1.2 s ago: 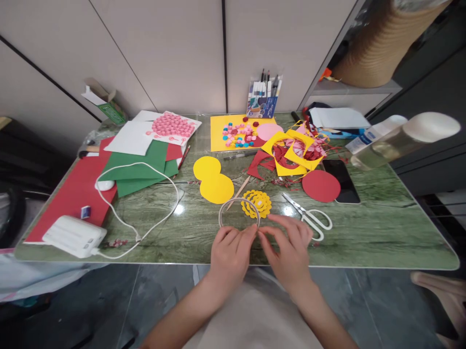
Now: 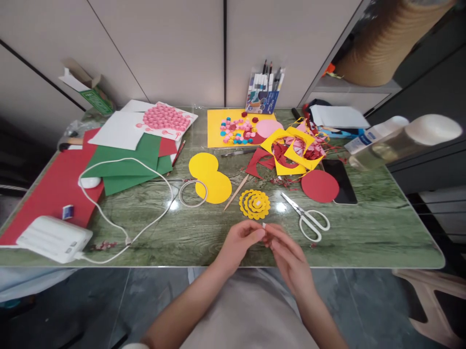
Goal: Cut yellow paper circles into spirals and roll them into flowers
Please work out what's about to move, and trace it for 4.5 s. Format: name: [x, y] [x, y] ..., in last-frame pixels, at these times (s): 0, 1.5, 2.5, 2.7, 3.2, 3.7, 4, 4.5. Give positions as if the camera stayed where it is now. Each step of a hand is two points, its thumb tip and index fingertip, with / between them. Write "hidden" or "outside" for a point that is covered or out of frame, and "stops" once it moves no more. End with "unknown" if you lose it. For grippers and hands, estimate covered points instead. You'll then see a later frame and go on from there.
small white piece of tape: [264, 226] [269, 207] [258, 202] stops
left hand: [267, 231]/[267, 234] [255, 222]/[260, 210] [255, 222]/[259, 209] [254, 222]/[258, 210] [253, 223]/[258, 210] [254, 222]/[259, 210] [254, 222]/[259, 209] [257, 220]/[259, 208]
right hand: [273, 241]/[266, 229] [276, 210]/[273, 212] [263, 203]/[262, 206] stops

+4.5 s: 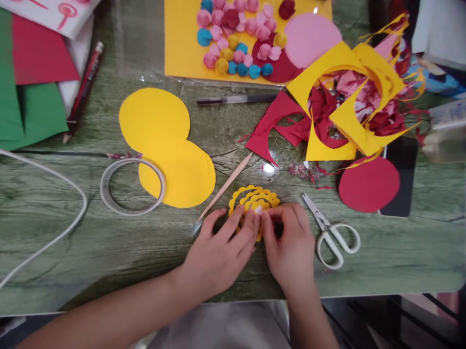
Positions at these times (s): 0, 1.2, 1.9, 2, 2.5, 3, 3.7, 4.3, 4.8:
left hand: [253, 244]/[260, 220] [252, 240]/[260, 218] [251, 240]/[260, 219] [251, 240]/[260, 219] [252, 240]/[261, 219] [252, 241]/[261, 221] [250, 240]/[259, 221] [259, 258]/[263, 230] [251, 257]/[258, 240]
right hand: [266, 215]/[265, 221] [278, 227]/[266, 213] [286, 226]/[276, 206] [284, 231]/[270, 214] [280, 231]/[261, 215] [276, 230]/[262, 214] [268, 227]/[260, 213] [271, 236]/[263, 217] [257, 236]/[258, 221]

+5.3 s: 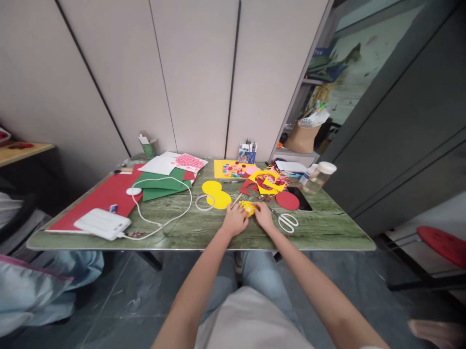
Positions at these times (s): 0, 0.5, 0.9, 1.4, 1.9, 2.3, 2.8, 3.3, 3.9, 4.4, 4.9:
yellow scalloped paper spiral: [247, 208] [247, 209] [249, 208] [250, 202] [247, 209] [246, 207] [241, 220] [241, 221] [243, 218] stops
pointed wooden stick: [236, 201] [236, 201] [236, 201] [236, 201] [236, 201] [246, 194] [260, 185] [256, 182] stops
left hand: [250, 218]/[250, 210] [249, 218]/[250, 212] [248, 215]/[250, 208] [246, 191]/[246, 190] [242, 195]/[242, 196] [241, 191]/[240, 194] [243, 195]/[243, 197] [246, 196]/[243, 198] [247, 198]/[244, 197] stops
right hand: [252, 208]/[253, 203] [252, 204]/[252, 201] [252, 202]/[251, 200] [254, 194]/[252, 193] [254, 198]/[250, 198] [239, 195]/[239, 195] [263, 175]/[262, 178] [254, 181]/[253, 178] stops

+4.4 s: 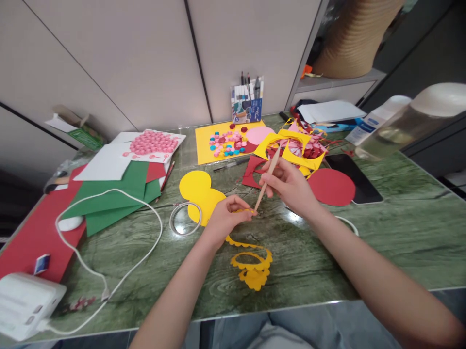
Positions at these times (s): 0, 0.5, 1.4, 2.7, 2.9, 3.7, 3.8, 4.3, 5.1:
yellow scalloped paper spiral: [252, 265] [256, 261] [256, 259] [259, 257] stops
pointed wooden stick: [267, 179] [268, 178] [269, 179] [267, 172] [269, 174] [265, 172] [267, 170] [272, 173] [276, 174]
left hand: [256, 214]/[248, 210] [258, 216]/[248, 208] [256, 213]/[250, 207] [251, 207]/[252, 200] [249, 206]/[251, 200] [252, 208]/[249, 198] stops
right hand: [261, 175]/[264, 171] [261, 176]/[267, 174] [260, 179]/[268, 179] [250, 187]/[264, 181] [248, 192]/[254, 184] [247, 192]/[252, 189] stops

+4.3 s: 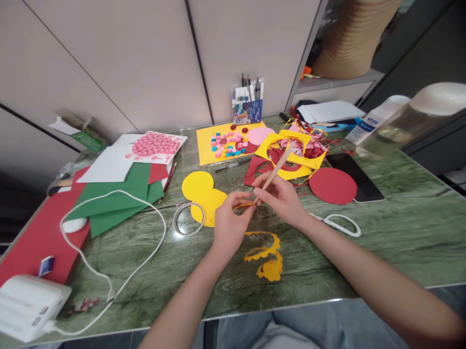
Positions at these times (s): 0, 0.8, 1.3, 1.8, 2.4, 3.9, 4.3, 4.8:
pointed wooden stick: [274, 173] [278, 174] [279, 175] [278, 175] [275, 173] [273, 167] [254, 185] [253, 186]
right hand: [253, 191]/[255, 187] [254, 192]/[256, 189] [253, 194]/[255, 193] [252, 194]/[254, 193] [250, 195]/[254, 193] [255, 183]/[261, 188] [266, 192]/[268, 195] [254, 191]/[257, 190]

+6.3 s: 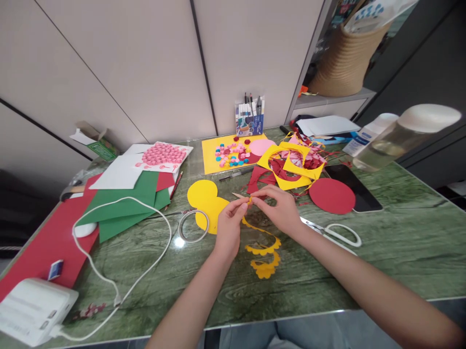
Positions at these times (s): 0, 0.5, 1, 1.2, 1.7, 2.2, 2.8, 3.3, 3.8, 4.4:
left hand: [248, 204]/[249, 199] [248, 204]/[248, 200] [248, 204]/[249, 201] [249, 206]/[250, 202] [248, 205]/[248, 203] [247, 205]/[247, 203] [250, 207]/[251, 205] [252, 208]/[254, 207] [248, 205]/[250, 203] [248, 205]/[250, 205]

